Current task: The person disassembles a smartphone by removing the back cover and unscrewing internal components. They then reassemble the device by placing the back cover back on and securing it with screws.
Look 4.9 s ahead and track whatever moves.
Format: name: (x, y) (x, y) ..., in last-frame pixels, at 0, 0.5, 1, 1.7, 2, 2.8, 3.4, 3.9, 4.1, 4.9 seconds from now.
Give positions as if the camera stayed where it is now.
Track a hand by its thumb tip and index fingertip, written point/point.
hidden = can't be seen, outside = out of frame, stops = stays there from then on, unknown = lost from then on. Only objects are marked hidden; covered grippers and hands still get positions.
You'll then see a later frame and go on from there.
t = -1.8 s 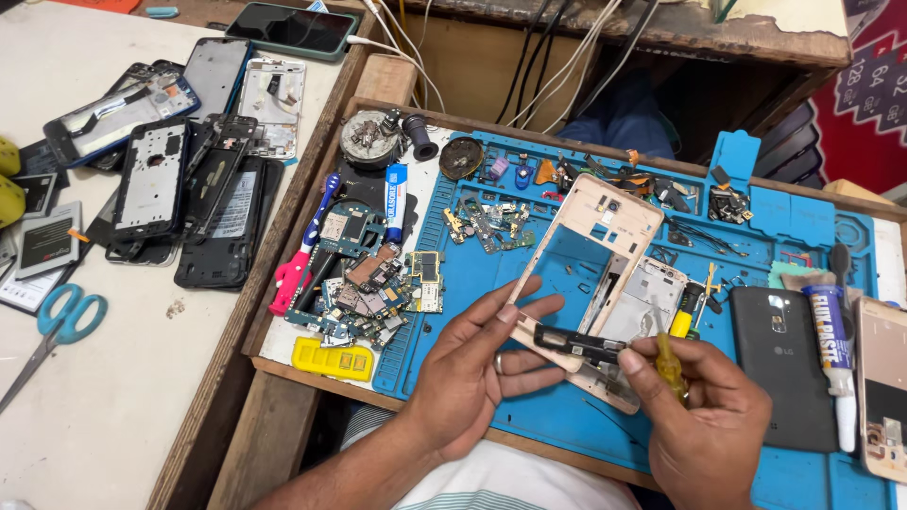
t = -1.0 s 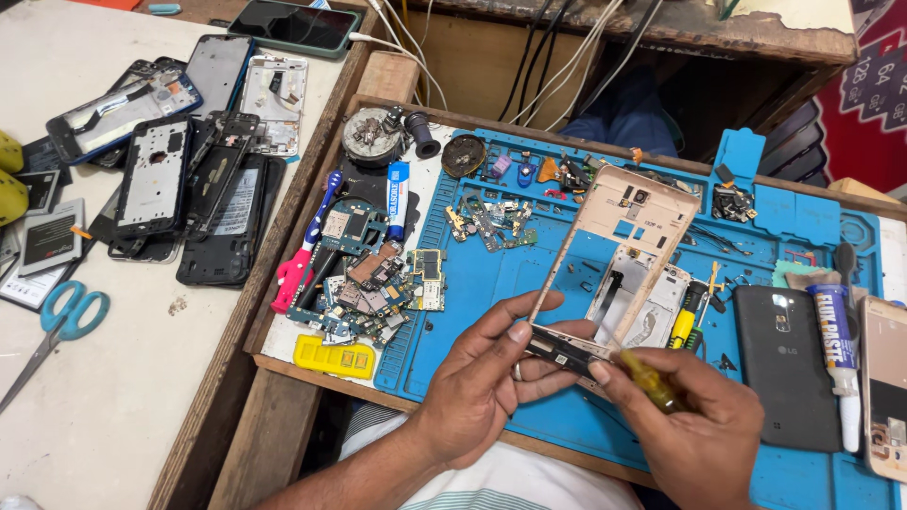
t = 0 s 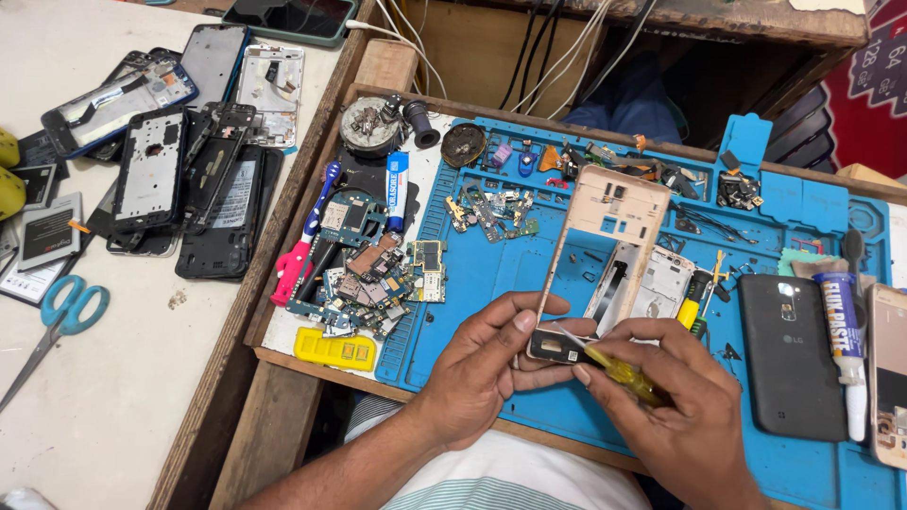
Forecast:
rose-gold hollow phone frame: (598, 265) (586, 252) (580, 262) (602, 270) (581, 286) (589, 275) (524, 282) (526, 265) stops
black speaker module: (561, 348) (582, 342) (587, 345) (590, 353) (588, 367) (550, 365) (838, 309) (722, 327) (719, 324) (692, 332)
translucent yellow screwdriver: (622, 373) (682, 359) (663, 354) (646, 363) (640, 373) (588, 377) (870, 340) (761, 357) (756, 353) (730, 361)
phone body with silver inner plate: (648, 290) (648, 290) (648, 290) (648, 290) (648, 290) (648, 290) (648, 290) (653, 320) (661, 314) (646, 312)
left hand: (525, 314)/(562, 309) (521, 312)/(556, 308) (556, 343)/(574, 323) (550, 346)/(568, 334) (555, 361)/(566, 348) (539, 331)/(559, 333) (482, 304)/(451, 337) (612, 387)/(611, 297) (664, 404)/(659, 262) (650, 292)/(617, 210)
right hand: (584, 377)/(597, 343) (630, 368)/(658, 362) (621, 366)/(641, 337) (622, 383)/(634, 344) (615, 379)/(623, 346) (576, 389)/(583, 345) (822, 333)/(835, 316) (733, 352)/(743, 340) (732, 348)/(747, 336) (706, 356)/(715, 344)

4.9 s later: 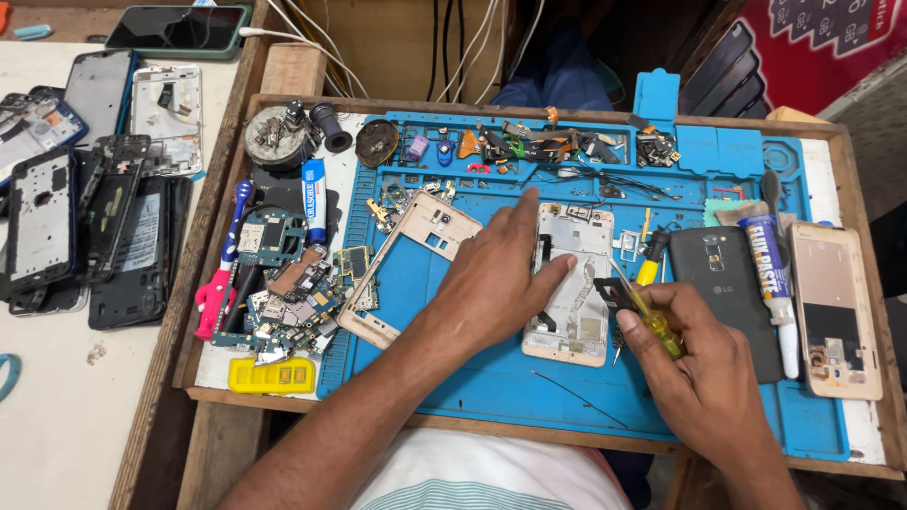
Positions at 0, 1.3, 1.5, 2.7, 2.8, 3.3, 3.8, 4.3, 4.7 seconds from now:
black speaker module: (615, 296) (609, 299) (598, 306) (568, 339) (576, 339) (565, 343) (547, 359) (538, 365) (577, 345)
translucent yellow screwdriver: (652, 319) (646, 318) (638, 323) (604, 349) (610, 350) (603, 350) (593, 360) (590, 367) (624, 352)
phone body with silver inner plate: (570, 283) (568, 283) (567, 285) (569, 269) (580, 278) (533, 283) (544, 294) (530, 315) (516, 318)
left hand: (569, 264)/(527, 186) (547, 214)/(542, 195) (546, 215)/(539, 191) (582, 253)/(562, 150) (582, 281)/(570, 165) (528, 258)/(535, 201) (522, 268)/(532, 234) (530, 276)/(527, 243) (503, 265)/(518, 232)
right hand: (629, 317)/(639, 303) (622, 321)/(635, 307) (614, 325)/(627, 311) (589, 361)/(600, 345) (592, 360)/(602, 342) (584, 363)/(594, 350) (576, 378)/(576, 359) (575, 385)/(574, 360) (600, 370)/(605, 352)

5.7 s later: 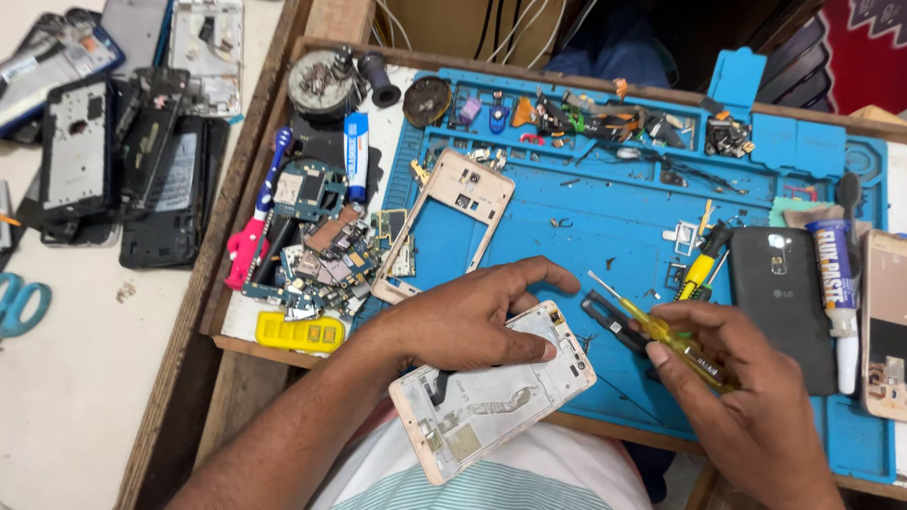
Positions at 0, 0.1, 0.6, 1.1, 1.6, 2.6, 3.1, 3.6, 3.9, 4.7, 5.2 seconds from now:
translucent yellow screwdriver: (666, 336) (663, 332) (685, 326) (676, 323) (659, 330) (579, 292) stops
phone body with silver inner plate: (493, 391) (492, 391) (497, 400) (510, 388) (508, 387) (521, 392) (517, 382) (511, 391) (522, 377) (516, 376) (515, 399)
yellow and black screwdriver: (700, 269) (700, 269) (700, 269) (700, 269) (700, 269) (700, 269) (699, 262) (767, 259) (661, 317) (686, 323) (693, 328)
left hand: (552, 358)/(573, 290) (546, 363)/(559, 303) (543, 368)/(538, 316) (545, 421)/(545, 315) (541, 427)/(544, 321) (543, 431)/(541, 320) (542, 423)/(565, 316) (548, 434)/(550, 312) (543, 417)/(545, 316) (546, 420)/(539, 294) (574, 360)/(565, 342)
right hand: (657, 357)/(666, 316) (655, 355)/(667, 315) (693, 348)/(722, 321) (674, 337)/(705, 280) (659, 340)/(687, 282) (680, 316)/(691, 272) (684, 273)/(709, 254) (746, 277)/(770, 244) (650, 336)/(650, 301) (688, 333)/(701, 303) (718, 328)/(708, 311)

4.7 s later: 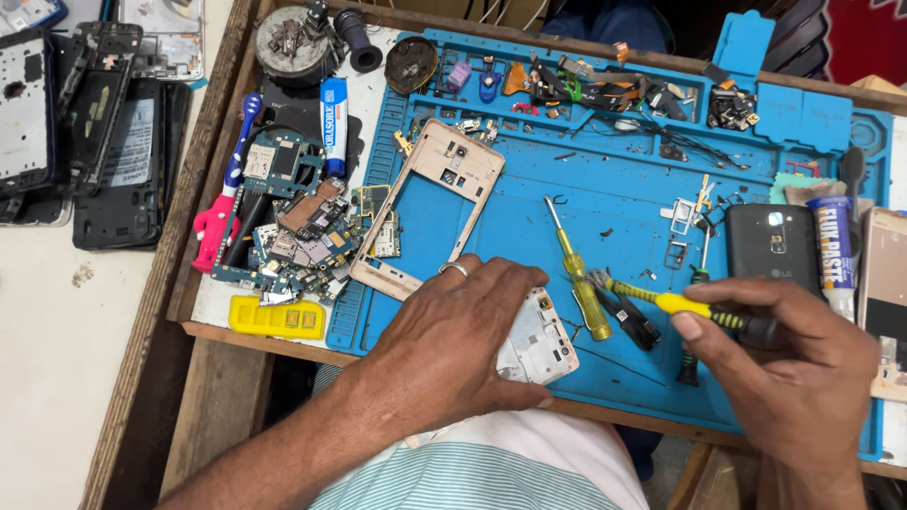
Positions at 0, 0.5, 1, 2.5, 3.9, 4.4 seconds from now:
phone body with silver inner plate: (510, 361) (510, 387) (523, 356) (514, 350) (517, 344) (528, 336)
yellow and black screwdriver: (683, 305) (692, 311) (670, 306) (643, 296) (612, 315) (661, 262)
left hand: (541, 407)/(537, 275) (574, 346)/(563, 326) (537, 408)/(520, 301) (531, 405)/(527, 296) (530, 405)/(531, 278) (545, 349)/(526, 280)
right hand: (690, 318)/(704, 286) (723, 313)/(711, 295) (685, 309)/(675, 284) (643, 299)/(673, 237) (587, 335)/(599, 275) (627, 310)/(608, 290)

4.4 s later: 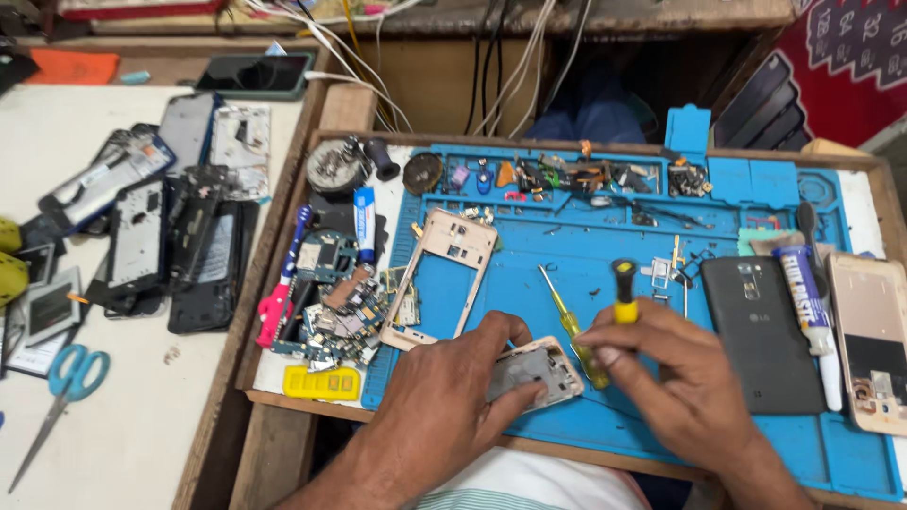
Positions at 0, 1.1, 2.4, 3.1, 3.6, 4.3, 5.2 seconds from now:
phone body with silver inner plate: (522, 382) (497, 374) (560, 313) (547, 365) (561, 373) (389, 244) (397, 272)
yellow and black screwdriver: (625, 312) (664, 285) hidden (659, 268) (609, 277) (672, 260) (584, 289)
left hand: (537, 393)/(516, 335) (515, 342)/(497, 300) (521, 343)/(530, 324) (532, 355)/(525, 362) (538, 351)/(544, 343) (351, 215)/(366, 228) (361, 234)/(367, 263)
right hand: (606, 356)/(586, 339) (611, 331)/(616, 310) (611, 319)/(590, 325) (570, 357)/(604, 277) (578, 328)/(585, 303) (642, 302)/(644, 282) (630, 382)/(646, 352)

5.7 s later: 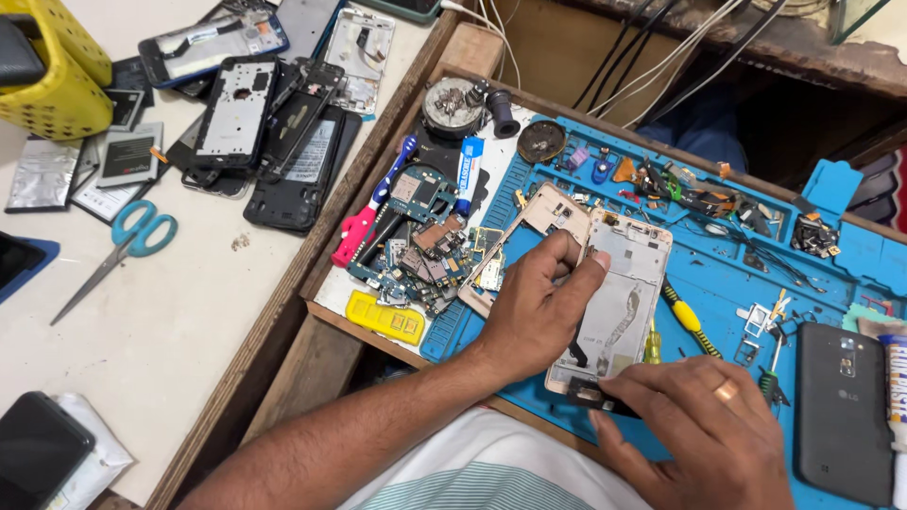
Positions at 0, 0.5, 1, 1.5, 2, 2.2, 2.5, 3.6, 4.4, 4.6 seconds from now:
black speaker module: (598, 395) (584, 391) (585, 389) (593, 371) (574, 377) (573, 386) (574, 383) (602, 380) (589, 382) (587, 384)
phone body with silver inner plate: (611, 307) (614, 315) (617, 311) (599, 295) (592, 305) (587, 311) (588, 311) (602, 307) stops
left hand: (604, 262)/(582, 286) (603, 265)/(582, 288) (602, 266)/(579, 292) (579, 245)/(569, 272) (580, 252)/(573, 277) (574, 258)/(568, 280) (574, 257)/(568, 278) (593, 262)/(570, 286) (594, 260)/(581, 282) (595, 262)/(580, 282)
right hand: (603, 415)/(614, 384) (589, 414)/(598, 379) (594, 417)/(597, 378) (615, 410)/(627, 364) (597, 405)/(610, 379) (620, 399)/(610, 381) (600, 408)/(607, 382) (625, 411)/(636, 374) (618, 411)/(625, 379) (616, 412)/(623, 382)

